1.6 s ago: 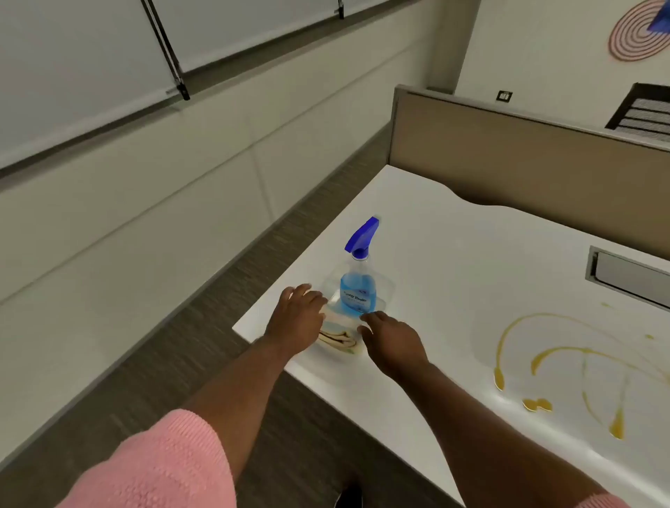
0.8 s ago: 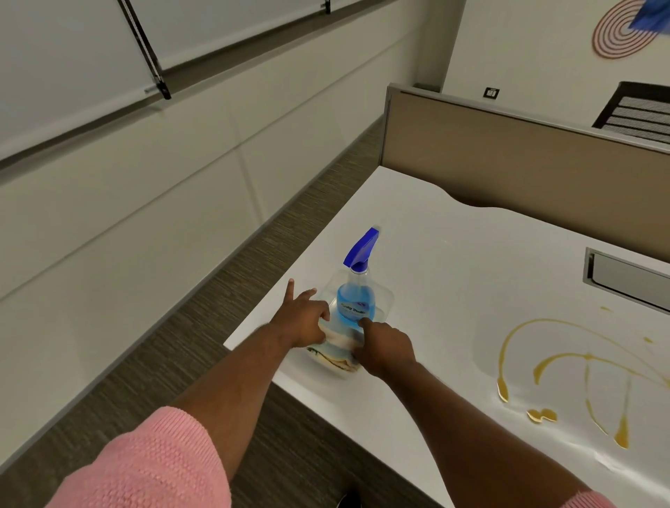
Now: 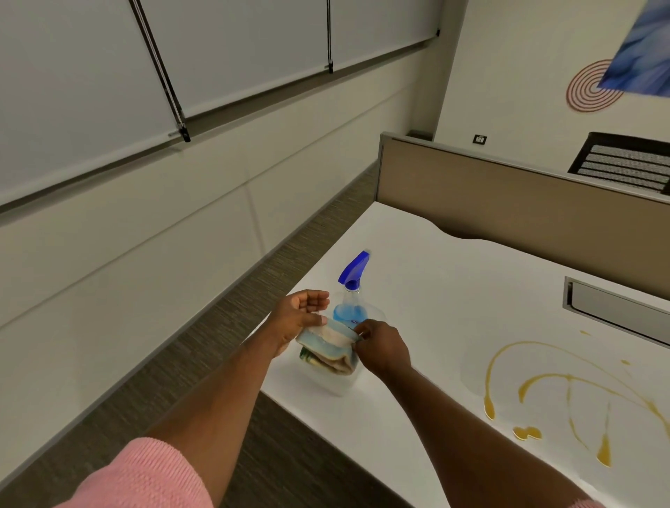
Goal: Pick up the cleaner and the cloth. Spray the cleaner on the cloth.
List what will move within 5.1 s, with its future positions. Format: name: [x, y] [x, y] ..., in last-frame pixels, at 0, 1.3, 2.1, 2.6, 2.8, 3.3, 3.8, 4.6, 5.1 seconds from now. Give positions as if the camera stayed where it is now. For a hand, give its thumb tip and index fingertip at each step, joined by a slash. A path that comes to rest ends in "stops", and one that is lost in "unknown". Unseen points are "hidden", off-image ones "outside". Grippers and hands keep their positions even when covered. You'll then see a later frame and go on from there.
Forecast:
spray bottle with blue trigger and blue liquid: [351, 308] [354, 318] [485, 255] outside outside hidden outside hidden outside
striped pastel cloth: [329, 346] [326, 328] [429, 244] outside outside hidden hidden hidden outside
left hand: [324, 324]/[327, 298] [319, 304]/[326, 281] [429, 203]/[445, 166] outside outside unknown
right hand: [362, 343]/[354, 333] [346, 275]/[357, 270] [525, 162]/[527, 168] outside outside unknown

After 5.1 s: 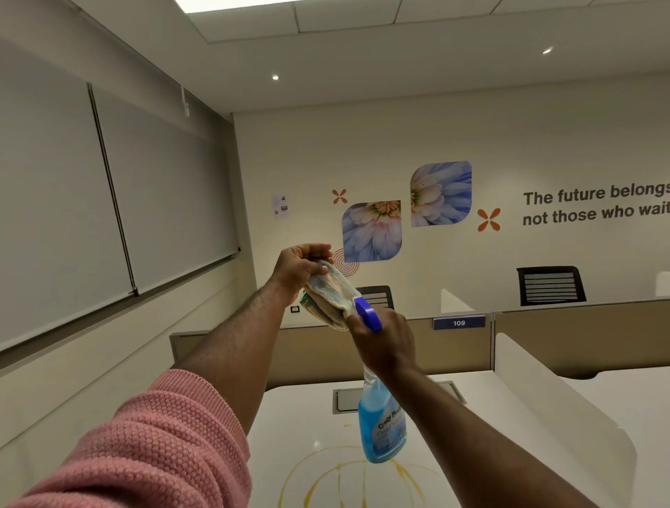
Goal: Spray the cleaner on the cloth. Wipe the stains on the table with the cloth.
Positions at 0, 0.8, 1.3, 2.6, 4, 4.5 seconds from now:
spray bottle with blue trigger and blue liquid: [378, 398] [334, 469] outside outside stops
striped pastel cloth: [329, 295] [277, 379] [212, 433] [253, 400] [365, 388] [358, 408]
left hand: [322, 274]/[327, 255] [265, 361]/[268, 341] [203, 412]/[208, 393] [247, 379]/[252, 361] [356, 392]/[354, 377] [339, 409]/[339, 397]
right hand: [351, 312]/[356, 325] [306, 393]/[313, 393] [230, 462]/[239, 456] [250, 451]/[288, 414] [367, 376]/[368, 376] [352, 407]/[362, 401]

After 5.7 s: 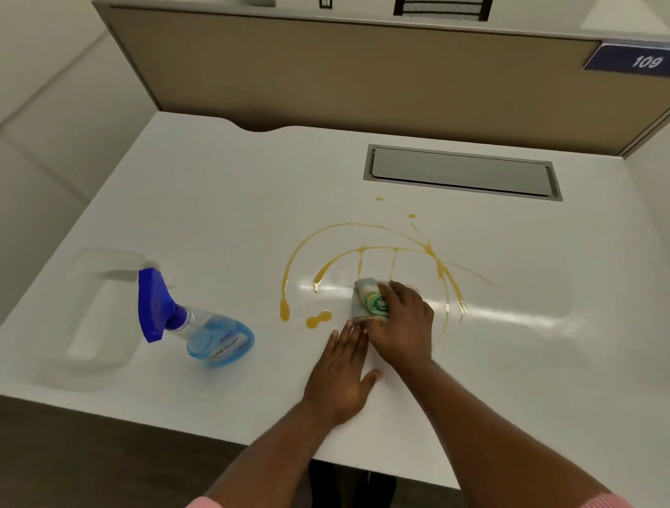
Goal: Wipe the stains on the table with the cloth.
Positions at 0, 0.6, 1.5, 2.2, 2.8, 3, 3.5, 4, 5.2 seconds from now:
striped pastel cloth: [375, 302] [368, 288] [402, 318] [450, 303] [389, 254] [419, 255] [481, 270] [388, 279] [305, 323]
left hand: [377, 367]/[364, 329] [376, 365]/[362, 329] [375, 368]/[362, 329] [412, 313]/[402, 282] [412, 311]/[407, 292] [411, 313]/[406, 288] [411, 313]/[405, 287] [371, 327]/[358, 296] [318, 364]/[282, 330]
right hand: [369, 322]/[381, 288] [360, 295]/[367, 272] [399, 329]/[417, 328] [452, 302]/[470, 298] [390, 249]/[393, 234] [423, 256]/[431, 238] [479, 271]/[493, 255] [393, 281]/[399, 260] [305, 334]/[306, 301]

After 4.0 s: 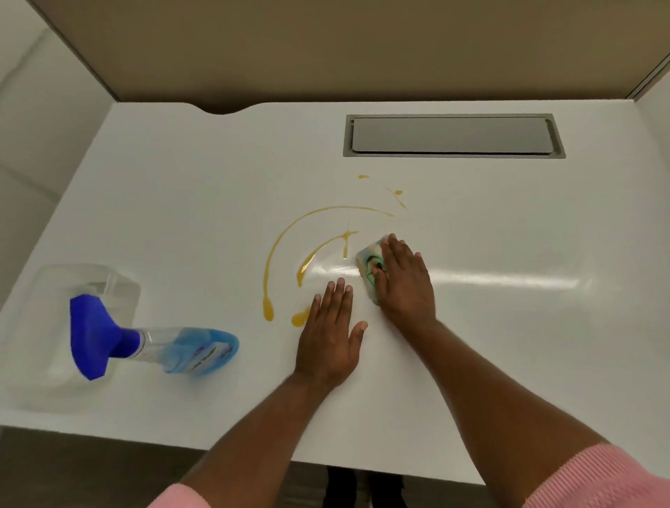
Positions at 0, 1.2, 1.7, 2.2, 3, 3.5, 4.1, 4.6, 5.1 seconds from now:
striped pastel cloth: [376, 266] [290, 322] [268, 322] [262, 275] [342, 225] [300, 270] [377, 228] [336, 192] [383, 179]
left hand: [360, 321]/[344, 288] [306, 365]/[266, 331] [301, 367]/[257, 341] [303, 330]/[260, 311] [303, 312]/[262, 289] [304, 313]/[263, 290] [332, 249]/[310, 221] [338, 242]/[318, 213] [339, 243]/[317, 213]
right hand: [381, 268]/[386, 244] [290, 334]/[289, 298] [265, 334]/[260, 297] [262, 283]/[259, 252] [339, 230]/[351, 202] [303, 278]/[309, 244] [374, 231]/[394, 208] [330, 201]/[351, 177] [381, 184]/[404, 164]

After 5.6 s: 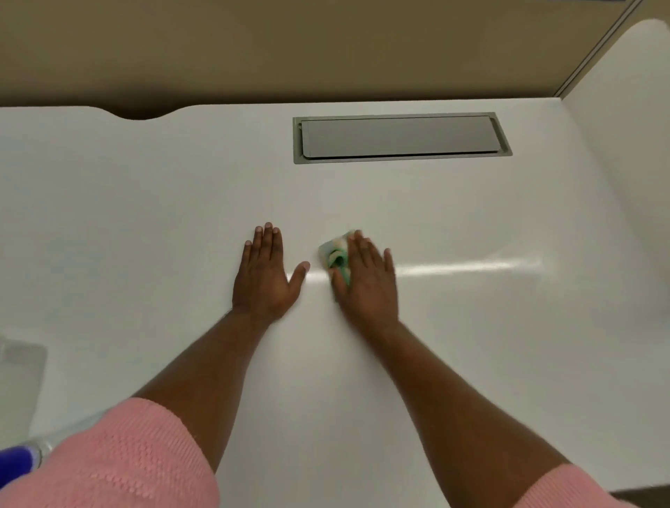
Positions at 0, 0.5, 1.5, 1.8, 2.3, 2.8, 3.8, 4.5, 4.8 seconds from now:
striped pastel cloth: [339, 259] [339, 391] [421, 329] [406, 314] [379, 298] [361, 338] [367, 265] [438, 252] [398, 218]
left hand: [301, 264]/[271, 233] [316, 352]/[313, 331] [331, 360]/[311, 322] [311, 345]/[287, 304] [291, 326]/[264, 293] [290, 326]/[263, 291] [291, 325]/[264, 291] [349, 289]/[331, 254] [349, 289]/[330, 253]
right hand: [337, 272]/[354, 240] [345, 387]/[342, 350] [426, 351]/[420, 330] [393, 319]/[405, 280] [349, 301]/[373, 260] [337, 347]/[352, 297] [341, 269]/[363, 231] [415, 250]/[441, 219] [374, 217]/[403, 191]

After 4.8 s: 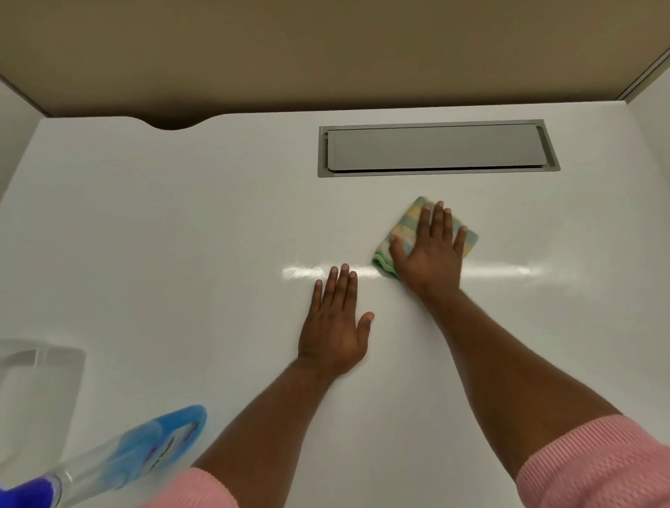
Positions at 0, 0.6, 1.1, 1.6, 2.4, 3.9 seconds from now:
striped pastel cloth: [422, 240] [405, 246] [423, 347] [306, 376] [306, 278] [350, 433]
left hand: [365, 313]/[348, 274] [363, 312]/[348, 275] [342, 330]/[323, 294] [266, 394]/[246, 358] [268, 377]/[236, 345] [266, 470]/[222, 430]
right hand: [397, 239]/[430, 211] [380, 249]/[408, 214] [393, 355]/[420, 308] [277, 393]/[284, 337] [280, 287]/[297, 243] [326, 455]/[320, 388]

